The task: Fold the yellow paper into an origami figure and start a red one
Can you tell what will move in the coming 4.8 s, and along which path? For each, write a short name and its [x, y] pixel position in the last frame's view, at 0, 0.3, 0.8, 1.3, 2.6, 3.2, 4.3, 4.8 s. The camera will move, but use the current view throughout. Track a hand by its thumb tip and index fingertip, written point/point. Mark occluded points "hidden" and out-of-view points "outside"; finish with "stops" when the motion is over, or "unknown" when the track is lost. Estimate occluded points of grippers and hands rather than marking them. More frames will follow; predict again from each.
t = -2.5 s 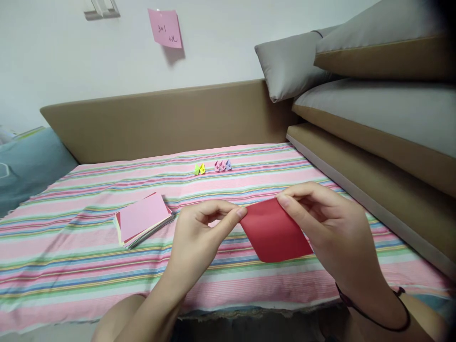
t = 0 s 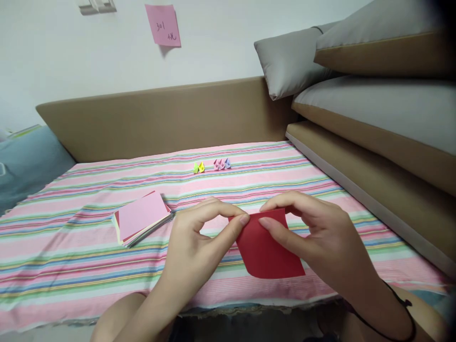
red paper sheet: [269, 247] [272, 249] [267, 240] [270, 242] [270, 237] [267, 228] [264, 222] [264, 229]
left hand: [246, 217]/[251, 225] [250, 220]/[255, 225] [240, 213]/[243, 221] [241, 215]/[245, 222] [244, 212]/[245, 215] [243, 210]/[239, 212] [232, 198]/[236, 204] [242, 209]/[248, 211]
right hand: [266, 218]/[264, 217] [268, 217]/[262, 223] [281, 211]/[278, 206] [277, 212]/[274, 219] [280, 204]/[276, 217] [278, 202]/[273, 203] [282, 200]/[274, 200] [272, 205]/[266, 209]

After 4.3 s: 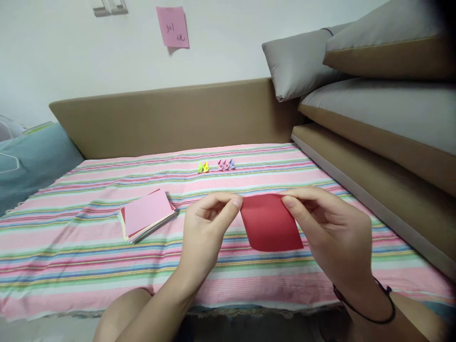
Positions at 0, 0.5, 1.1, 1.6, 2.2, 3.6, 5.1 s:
red paper sheet: [270, 223] [270, 230] [272, 225] [270, 235] [275, 240] [283, 241] [264, 229]
left hand: [239, 198]/[243, 204] [248, 209]/[254, 212] [234, 206]/[240, 212] [252, 215]/[250, 221] [253, 217]/[254, 221] [264, 233]/[263, 223] [256, 219]/[264, 203]
right hand: [288, 202]/[280, 201] [279, 206]/[273, 210] [284, 201]/[279, 205] [276, 208]/[272, 187] [278, 211]/[277, 215] [275, 215]/[270, 225] [274, 216]/[277, 193]

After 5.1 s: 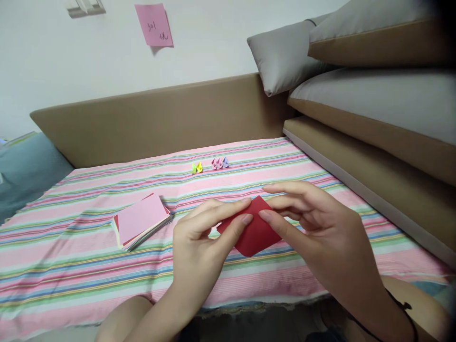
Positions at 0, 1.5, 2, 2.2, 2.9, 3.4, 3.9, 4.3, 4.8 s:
red paper sheet: [254, 229] [259, 246] [260, 239] [260, 235] [254, 218] [254, 220] [252, 219] [258, 222] [258, 220]
left hand: [246, 219]/[252, 202] [250, 214]/[252, 219] [249, 212]/[248, 215] [247, 212]/[249, 212] [234, 204]/[234, 203] [234, 203]/[234, 203] [231, 201]/[231, 201] [238, 204]/[235, 202] [237, 203]/[234, 203]
right hand: [264, 215]/[264, 191] [260, 215]/[255, 221] [258, 214]/[254, 222] [257, 211]/[255, 215] [265, 202]/[259, 198] [269, 197]/[260, 195] [267, 197]/[261, 198] [274, 192]/[277, 206] [273, 195]/[273, 205]

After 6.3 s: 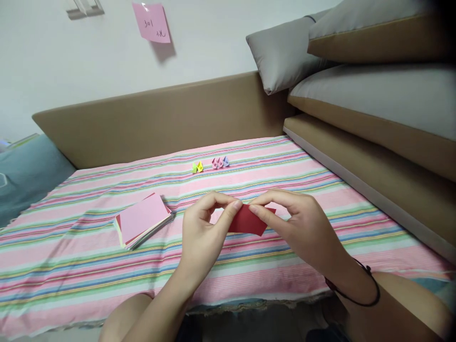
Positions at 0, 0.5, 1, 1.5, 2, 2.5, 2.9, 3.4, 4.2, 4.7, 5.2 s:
red paper sheet: [248, 219] [241, 214] [244, 220] [260, 208] [249, 222] [240, 199] [235, 214] [234, 214] [248, 236] [250, 236] [252, 233]
left hand: [240, 202]/[239, 209] [233, 197]/[232, 203] [243, 210]/[248, 213] [210, 199]/[215, 201] [243, 213]/[248, 219] [224, 191]/[225, 195] [226, 192]/[226, 197] [224, 193]/[215, 207] [233, 226]/[233, 223] [245, 251]/[244, 228] [249, 245]/[242, 221]
right hand: [254, 207]/[252, 218] [258, 201]/[253, 206] [257, 208]/[254, 217] [278, 195]/[273, 202] [261, 209]/[256, 217] [266, 200]/[260, 196] [251, 210]/[258, 224] [252, 211]/[267, 226] [253, 229]/[261, 236] [265, 223]/[262, 225] [264, 222]/[259, 217]

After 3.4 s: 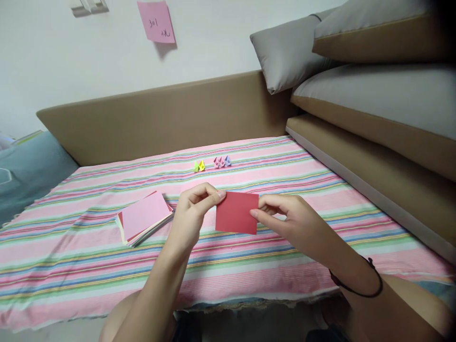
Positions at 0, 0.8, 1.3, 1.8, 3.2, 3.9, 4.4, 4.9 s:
red paper sheet: [237, 213] [249, 235] [251, 235] [253, 232] [239, 226] [244, 239] [245, 226] [244, 230]
left hand: [227, 191]/[218, 205] [235, 225]/[234, 222] [246, 250]/[245, 227] [250, 244]/[243, 220] [230, 220]/[240, 216] [235, 225]/[229, 214] [241, 233]/[239, 221] [240, 234]/[243, 233]
right hand: [255, 210]/[270, 225] [255, 228]/[262, 235] [267, 222]/[263, 224] [266, 221]/[261, 216] [251, 235]/[254, 215] [252, 237]/[252, 219] [255, 230]/[253, 221] [257, 231]/[249, 230]

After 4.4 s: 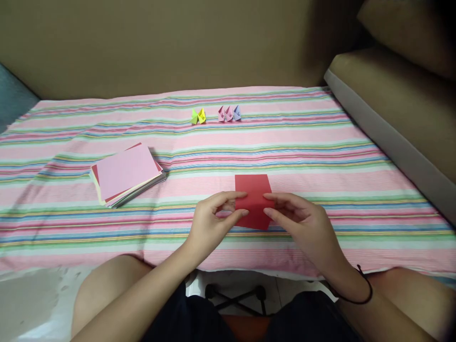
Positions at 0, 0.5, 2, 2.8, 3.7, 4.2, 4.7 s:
red paper sheet: [254, 201] [255, 209] [254, 218] [251, 238] [263, 221] [266, 221] [265, 216]
left hand: [248, 210]/[246, 194] [248, 215]/[254, 213] [255, 213]/[254, 211] [253, 215]/[251, 216] [250, 217]/[255, 196] [252, 232]/[256, 195] [251, 236]/[255, 193]
right hand: [267, 209]/[264, 196] [272, 211]/[262, 211] [265, 208]/[263, 207] [262, 218]/[257, 226] [275, 204]/[267, 200] [279, 202]/[270, 196] [278, 200]/[271, 184]

